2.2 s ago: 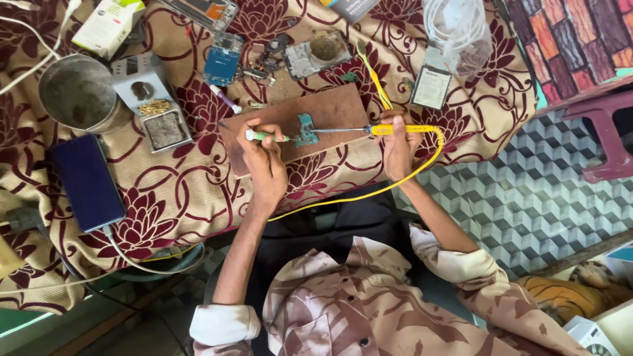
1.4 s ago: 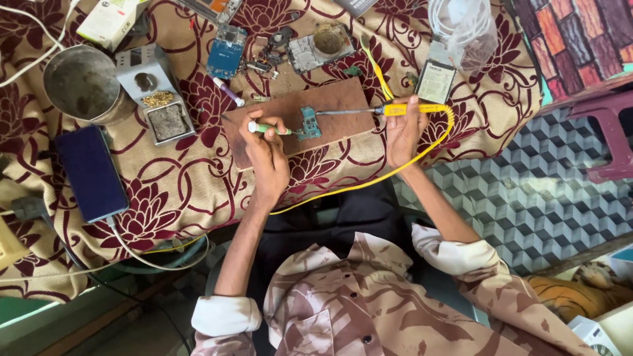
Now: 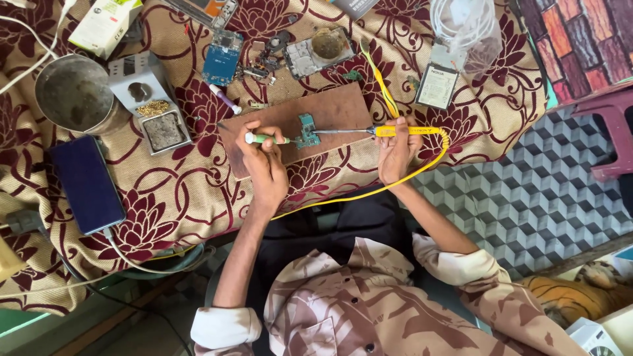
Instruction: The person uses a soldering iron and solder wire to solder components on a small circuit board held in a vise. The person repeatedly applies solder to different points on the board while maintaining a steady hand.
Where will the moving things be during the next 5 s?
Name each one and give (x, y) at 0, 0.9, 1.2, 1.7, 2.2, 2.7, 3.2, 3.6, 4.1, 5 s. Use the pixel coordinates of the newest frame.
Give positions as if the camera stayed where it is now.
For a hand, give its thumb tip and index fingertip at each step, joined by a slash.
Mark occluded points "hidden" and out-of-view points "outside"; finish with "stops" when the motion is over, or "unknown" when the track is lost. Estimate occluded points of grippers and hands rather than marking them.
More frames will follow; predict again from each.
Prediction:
right hand: (401, 121)/(391, 129) (410, 119)/(393, 125) (409, 118)/(392, 124) (410, 117)/(394, 124) (406, 116)/(394, 124) (406, 118)/(392, 125) (411, 117)/(395, 123) (400, 117)/(393, 127) (407, 119)/(389, 126) (415, 121)/(400, 128)

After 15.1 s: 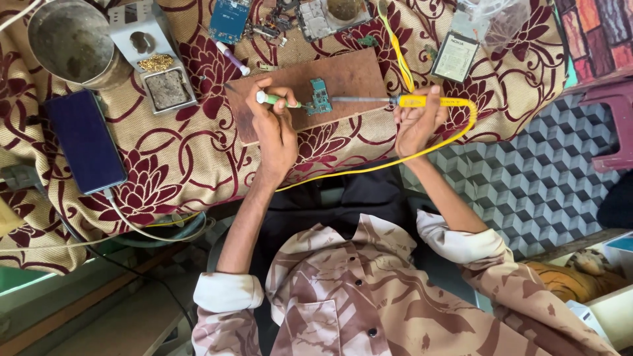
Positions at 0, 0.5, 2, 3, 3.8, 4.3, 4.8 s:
yellow soldering iron: (408, 101) (405, 100) (407, 95) (405, 92) (365, 70) (373, 46) (371, 64)
green precision screwdriver with white cap: (279, 101) (277, 95) (278, 89) (281, 87) (278, 88) (275, 92) (273, 95)
left hand: (277, 101)/(267, 79) (275, 97)/(265, 73) (277, 90)/(266, 65) (278, 87)/(269, 64) (276, 94)/(265, 65) (276, 93)/(264, 67) (272, 98)/(261, 71)
right hand: (439, 91)/(418, 96) (430, 102)/(415, 97) (438, 87)/(418, 90) (433, 79)/(417, 87) (367, 48)/(377, 68) (357, 42)/(377, 50) (366, 41)/(374, 61)

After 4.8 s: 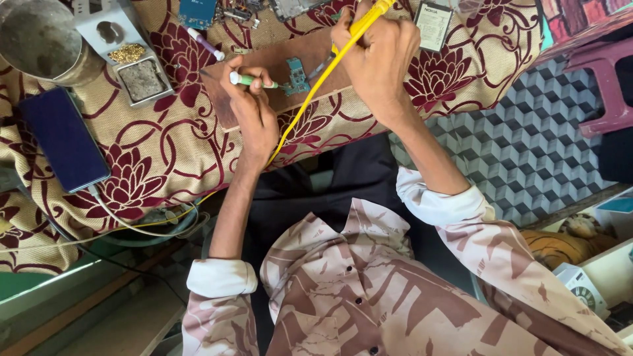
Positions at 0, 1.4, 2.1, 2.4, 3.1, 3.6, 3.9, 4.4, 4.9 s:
yellow soldering iron: (346, 40) outside outside outside outside (396, 11) (399, 59) (384, 79) (382, 81)
left hand: (253, 85)/(238, 57) (259, 90)/(244, 64) (263, 92)/(250, 62) (264, 87)/(251, 63) (264, 85)/(253, 60) (259, 87)/(246, 63) (259, 92)/(243, 63) (254, 92)/(240, 69) (254, 94)/(242, 70)
right hand: (339, 15)/(349, 36) outside outside outside outside (404, 19)/(405, 4) (429, 45)/(403, 52) (408, 69)/(388, 74) (403, 72)/(384, 77)

